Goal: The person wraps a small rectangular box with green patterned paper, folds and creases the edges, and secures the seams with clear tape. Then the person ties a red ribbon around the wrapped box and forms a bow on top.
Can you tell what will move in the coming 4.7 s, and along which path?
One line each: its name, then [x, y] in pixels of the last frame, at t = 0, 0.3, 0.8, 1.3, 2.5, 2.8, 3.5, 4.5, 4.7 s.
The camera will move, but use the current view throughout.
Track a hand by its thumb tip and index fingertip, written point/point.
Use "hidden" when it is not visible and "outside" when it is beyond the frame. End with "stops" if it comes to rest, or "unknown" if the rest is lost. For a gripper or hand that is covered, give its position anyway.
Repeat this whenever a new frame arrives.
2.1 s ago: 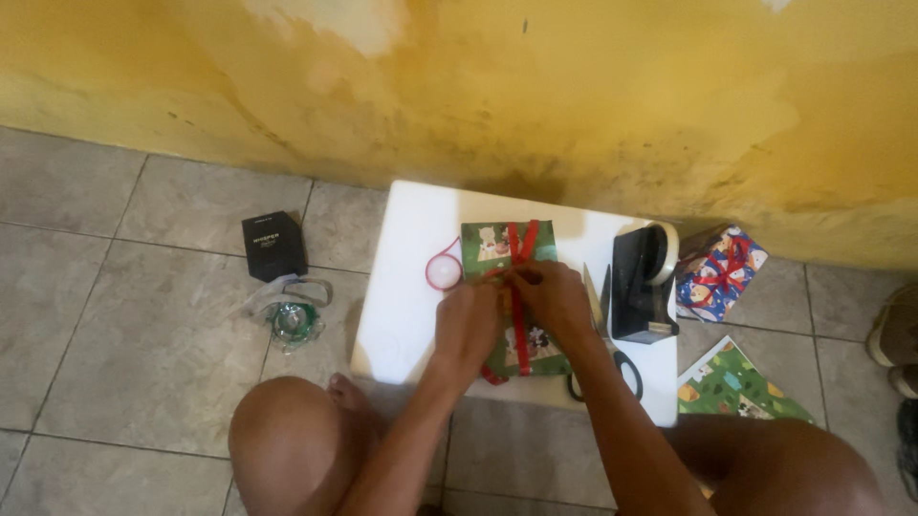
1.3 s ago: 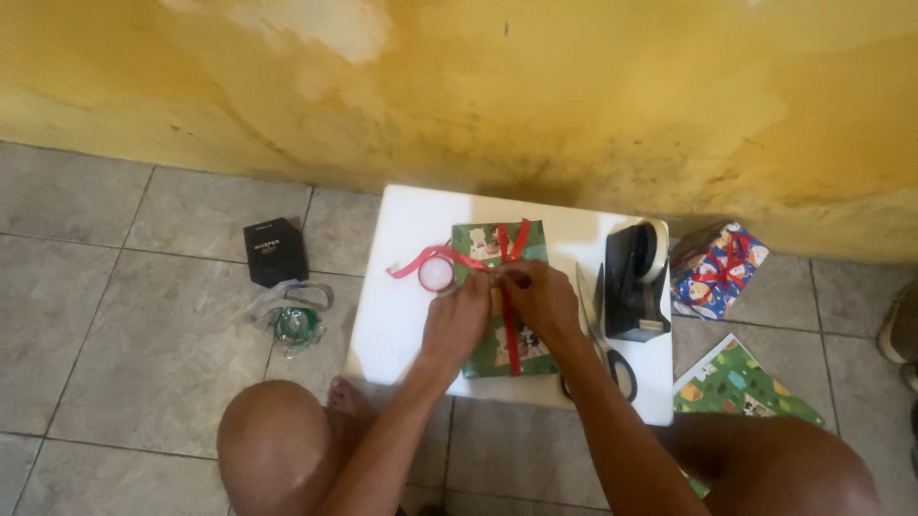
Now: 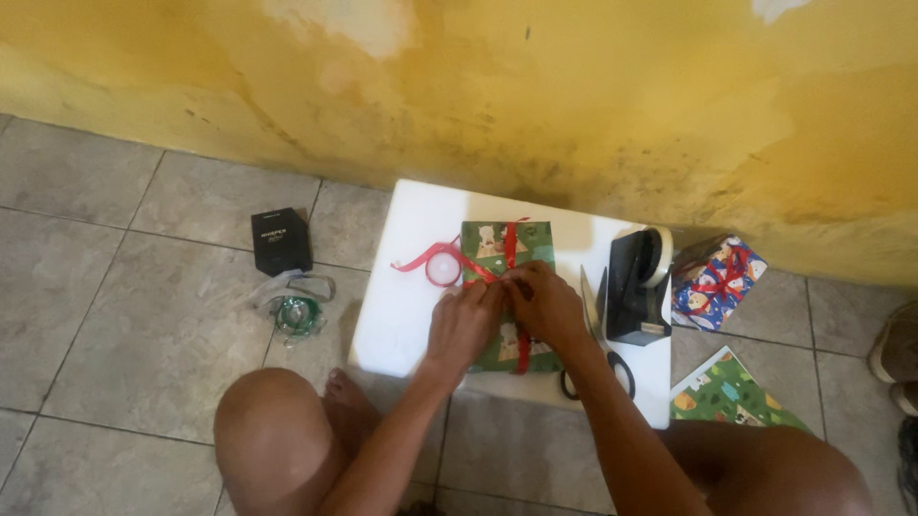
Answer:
left hand: [487, 307]/[495, 290] [486, 308]/[491, 301] [485, 304]/[491, 281] [504, 303]/[500, 301] [487, 300]/[471, 291] [483, 324]/[485, 320] [507, 298]/[531, 276] [496, 271]/[515, 257] [505, 265]/[505, 242]
right hand: [508, 285]/[508, 280] [509, 283]/[509, 276] [510, 281]/[513, 273] [517, 272]/[517, 263] [517, 266]/[519, 260] [514, 267]/[518, 258] [521, 272]/[517, 262] [523, 271]/[518, 263] [527, 267]/[525, 262]

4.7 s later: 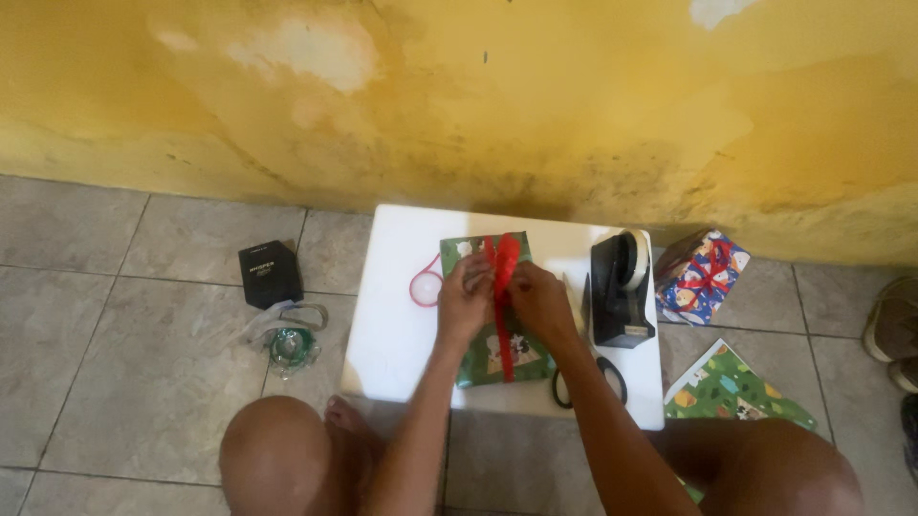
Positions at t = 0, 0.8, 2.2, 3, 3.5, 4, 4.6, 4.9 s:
red ribbon: [501, 275] [502, 292] [494, 307] [501, 303] [506, 289] [502, 282] stops
left hand: [490, 279]/[488, 257] [484, 279]/[481, 281] [479, 299]/[479, 276] [486, 310]/[493, 273] [502, 295]/[507, 291] [494, 297]/[495, 278] [497, 296]/[498, 286] [495, 300]/[497, 288]
right hand: [511, 279]/[509, 274] [514, 283]/[509, 274] [518, 320]/[520, 317] [531, 267]/[520, 274] [527, 262]/[514, 270] [522, 295]/[519, 284] [508, 279]/[514, 277] [512, 274]/[519, 277]

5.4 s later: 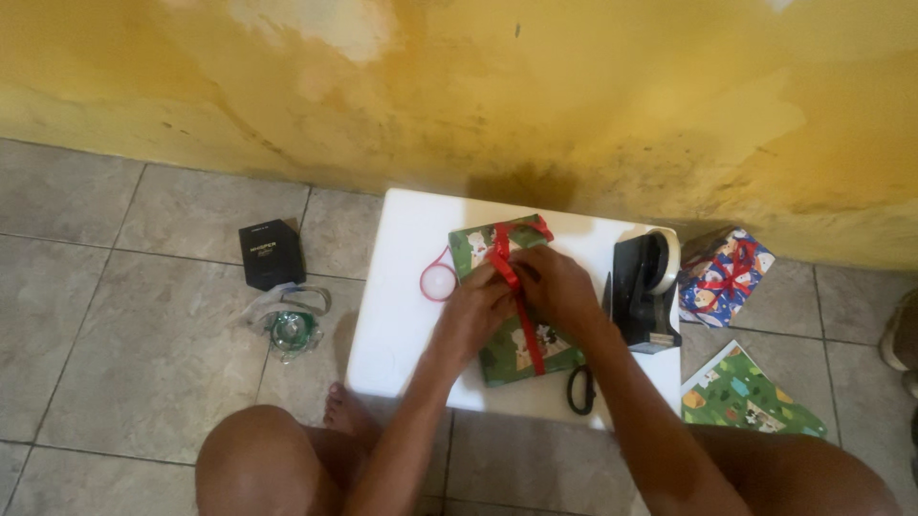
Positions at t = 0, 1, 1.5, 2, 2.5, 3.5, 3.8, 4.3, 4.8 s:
green patterned wrapped box: [516, 300] [512, 295] [512, 321] [516, 335] stops
red ribbon: [508, 269] [516, 271] [521, 300] [526, 313] [528, 316] [524, 305] [524, 304] [523, 306] [516, 312]
left hand: [511, 304]/[516, 288] [509, 281]/[513, 272] [513, 313]/[522, 302] [508, 337]/[507, 319] [507, 330]/[501, 339] [514, 332]/[521, 316] [515, 329]/[520, 320] [515, 323]/[513, 317] [511, 319]/[506, 311]
right hand: [519, 270]/[514, 259] [529, 279]/[525, 269] [537, 310]/[537, 285] [544, 314]/[544, 300] [539, 313]/[541, 299] [538, 313]/[538, 310] [540, 319]/[540, 308] [539, 323]/[534, 315] [539, 345]/[524, 327]

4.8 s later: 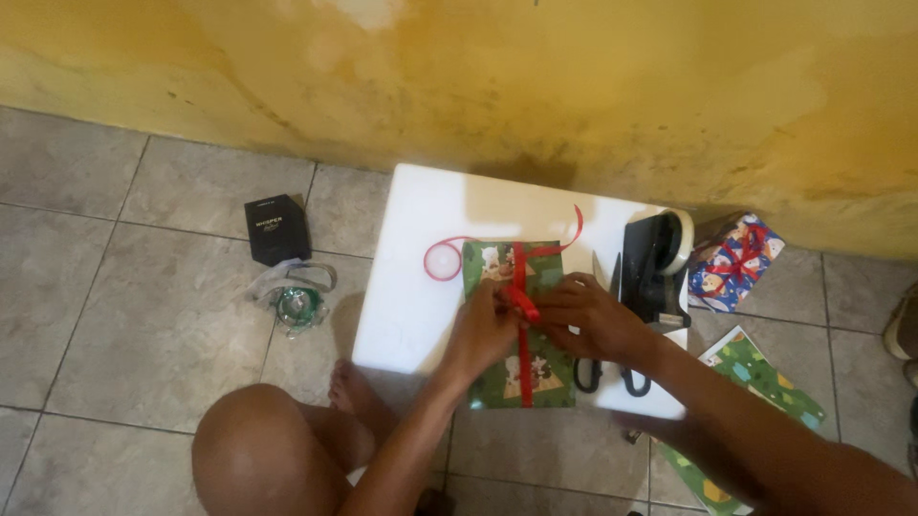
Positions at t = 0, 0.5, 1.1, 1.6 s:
red ribbon: [521, 301] [514, 299] [510, 302] [502, 302]
left hand: [515, 308]/[510, 300] [498, 305]/[499, 304] [489, 302]/[473, 276] [485, 314]/[467, 296]
right hand: [543, 336]/[529, 316] [556, 332]/[532, 318] [542, 340]/[522, 321] [522, 313]/[521, 298]

